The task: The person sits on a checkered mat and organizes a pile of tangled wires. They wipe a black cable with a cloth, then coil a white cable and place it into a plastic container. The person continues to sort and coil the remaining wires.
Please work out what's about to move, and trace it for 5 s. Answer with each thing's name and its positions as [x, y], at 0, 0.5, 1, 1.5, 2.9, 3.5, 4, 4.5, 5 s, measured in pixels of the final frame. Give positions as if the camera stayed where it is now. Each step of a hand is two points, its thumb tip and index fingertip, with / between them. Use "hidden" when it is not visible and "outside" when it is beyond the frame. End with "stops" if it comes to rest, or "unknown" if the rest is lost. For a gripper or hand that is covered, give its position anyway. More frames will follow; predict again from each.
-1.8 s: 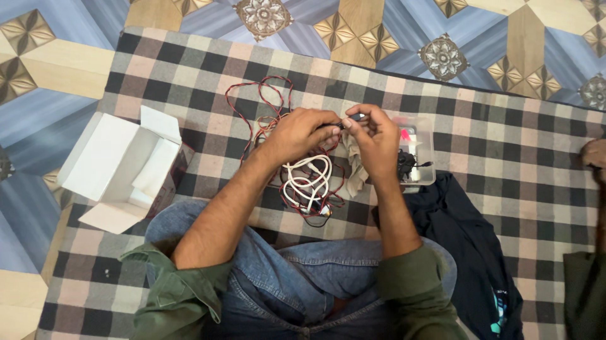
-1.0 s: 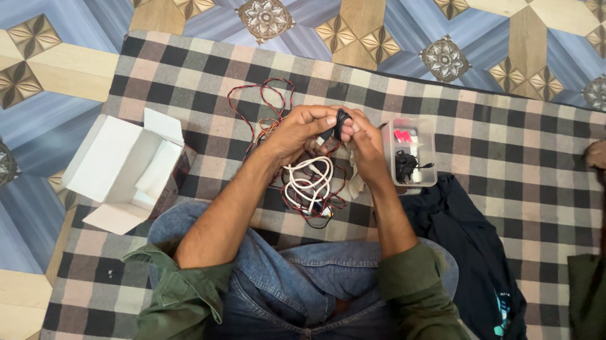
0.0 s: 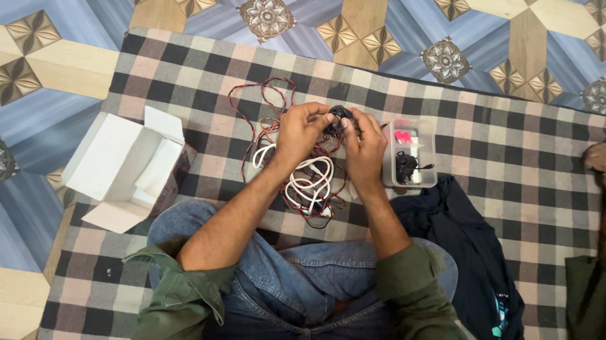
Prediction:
coiled black cable: [339, 116] [330, 122] [362, 125] [407, 158] [402, 156] stops
white cable: [308, 181] [308, 181] [308, 181] [308, 181] [328, 161] [294, 114] [317, 135] [313, 107] [240, 80]
tangled red and black wires: [275, 142] [275, 142] [275, 142] [275, 142] [275, 142] [275, 142] [275, 142] [275, 142] [290, 148]
left hand: [331, 118]/[332, 112] [324, 117]/[327, 113] [331, 131]/[329, 111] [318, 131]/[321, 120] [318, 158]/[318, 154] [250, 37]/[266, 57] [326, 142]/[328, 114] [315, 108]/[317, 109] [196, 34]/[212, 46]
right hand: [345, 119]/[347, 108] [332, 126]/[329, 119] [368, 126]/[367, 122] [415, 150]/[420, 146] [349, 140]/[344, 137] [316, 156]/[313, 151] [333, 146]/[328, 130] [323, 153]/[333, 127] [324, 174]/[312, 159]

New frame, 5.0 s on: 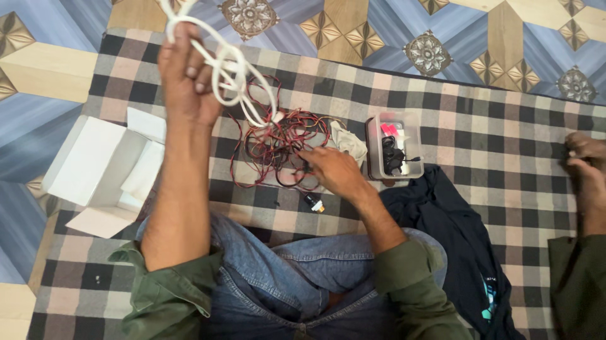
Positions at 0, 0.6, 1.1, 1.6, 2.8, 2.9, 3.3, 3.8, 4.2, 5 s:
white cable: [228, 74] [229, 67] [292, 86] [306, 109] [309, 119] [310, 119] [318, 125] [317, 127] [300, 123] [288, 85]
tangled red and black wires: [281, 144] [283, 141] [294, 157] [296, 160] [298, 157] [298, 156] [300, 161] [302, 161] [302, 160] [292, 155]
left hand: [183, 28]/[199, 40] [185, 28]/[202, 38] [269, 69]/[280, 85] [301, 110]/[299, 111] [301, 119]/[304, 99] [304, 119]/[307, 102] [317, 142]/[312, 117] [329, 143]/[325, 123] [306, 137]/[301, 118] [272, 88]/[280, 67]
right hand: [315, 169]/[303, 154] [319, 176]/[306, 144] [312, 141]/[311, 125] [309, 148]/[315, 121] [326, 142]/[322, 131] [327, 139]/[321, 131] [323, 138]/[324, 118] [337, 136]/[337, 112] [332, 131]/[330, 116] [349, 150]/[358, 138]

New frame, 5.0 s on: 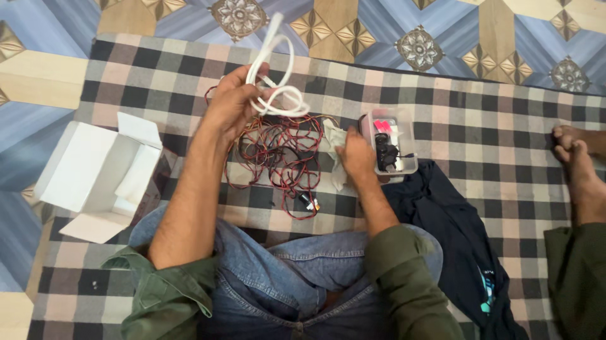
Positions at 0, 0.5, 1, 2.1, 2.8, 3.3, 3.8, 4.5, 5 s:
white cable: [275, 85] [265, 81] [292, 131] [293, 108] [292, 114] [288, 136] [288, 130] [285, 122] [277, 114]
beige wiping cloth: [334, 146] [371, 103] [331, 103] [379, 107] [394, 105] [296, 145] [326, 135] [370, 115] [379, 116]
left hand: [259, 89]/[266, 68] [261, 69]/[262, 51] [305, 99]/[297, 95] [264, 78]/[251, 77] [269, 75]/[279, 86] [294, 85]/[284, 86] [303, 109]/[294, 105] [253, 99]/[234, 102] [194, 48]/[206, 59]
right hand: [342, 147]/[350, 135] [392, 106]/[390, 103] [337, 110]/[339, 99] [392, 102]/[395, 89] [415, 97]/[423, 77] [297, 132]/[299, 111] [332, 119]/[330, 108] [383, 103]/[384, 93] [391, 105]/[394, 99]

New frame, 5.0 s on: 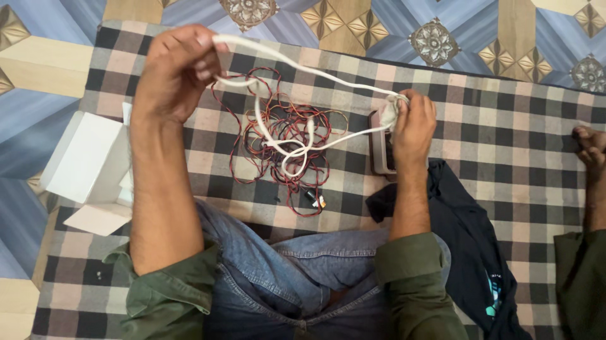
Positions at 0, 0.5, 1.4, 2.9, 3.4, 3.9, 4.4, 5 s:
white cable: [284, 109] [240, 116] [321, 131] [345, 140] [320, 165] [332, 150] [341, 127] [323, 162]
beige wiping cloth: [390, 112] [325, 127] [397, 85] [398, 90] [338, 130] [346, 126] [380, 109] [342, 108]
left hand: [199, 37]/[211, 50] [325, 105]/[320, 100] [273, 76]/[274, 73] [306, 84]/[300, 92] [331, 109]/[335, 101] [299, 74]/[301, 67] [181, 9]/[180, 13] [327, 112]/[329, 89]
right hand: [403, 101]/[406, 95] [330, 119]/[335, 94] [404, 96]/[412, 72] [425, 92]/[419, 68] [346, 115]/[349, 97] [357, 107]/[360, 93] [390, 94]/[395, 82] [349, 110]/[353, 97]

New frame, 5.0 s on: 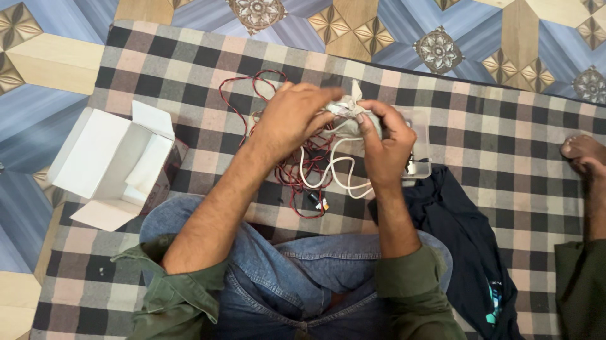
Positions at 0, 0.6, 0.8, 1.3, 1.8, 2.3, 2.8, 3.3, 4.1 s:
white cable: [331, 165] [323, 147] [318, 149] [317, 130] [323, 136] [258, 89] [265, 81] [323, 119] [273, 82]
beige wiping cloth: [352, 113] [345, 124] [346, 134] [344, 131] [340, 132] [340, 130] [338, 124] [343, 122] [380, 112]
left hand: [337, 117]/[340, 94] [288, 64]/[279, 64] [183, 11]/[172, 21] [324, 81]/[326, 86] [335, 97]/[336, 95] [210, 27]/[210, 33] [202, 33]/[225, 38] [324, 117]/[320, 108] [269, 42]/[255, 38]
right hand: [359, 115]/[363, 103] [348, 116]/[351, 102] [350, 118]/[354, 103] [352, 118]/[357, 105] [349, 118]/[356, 104] [339, 122]/[343, 107] [342, 122]/[346, 111] [343, 121]/[345, 109] [382, 110]/[383, 96]

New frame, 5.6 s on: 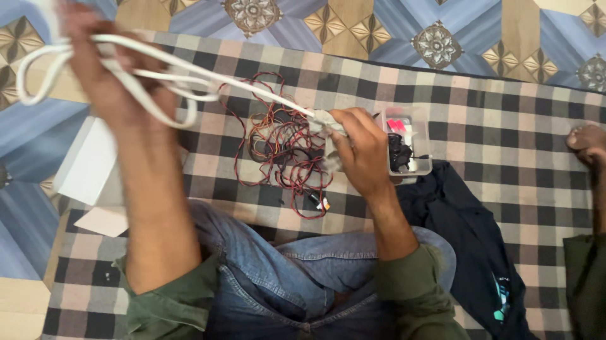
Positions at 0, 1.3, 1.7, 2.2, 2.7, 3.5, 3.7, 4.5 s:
white cable: [156, 76] [282, 112] [261, 98] [297, 118] [296, 122] [322, 124] [323, 118] [308, 127]
beige wiping cloth: [327, 132] [334, 123] [361, 112] [337, 162] stops
left hand: [71, 22]/[94, 30] [306, 120]/[297, 127] [282, 99]/[278, 108] [307, 134]/[303, 90] [293, 126]/[296, 112] [330, 117]/[327, 105] [309, 99]/[304, 91] [268, 70]/[276, 79]
right hand: [329, 128]/[331, 113] [337, 124]/[338, 110] [360, 111]/[358, 104] [361, 113]/[359, 91] [335, 130]/[332, 121] [347, 115]/[347, 107] [353, 116]/[353, 108] [366, 112]/[369, 104]

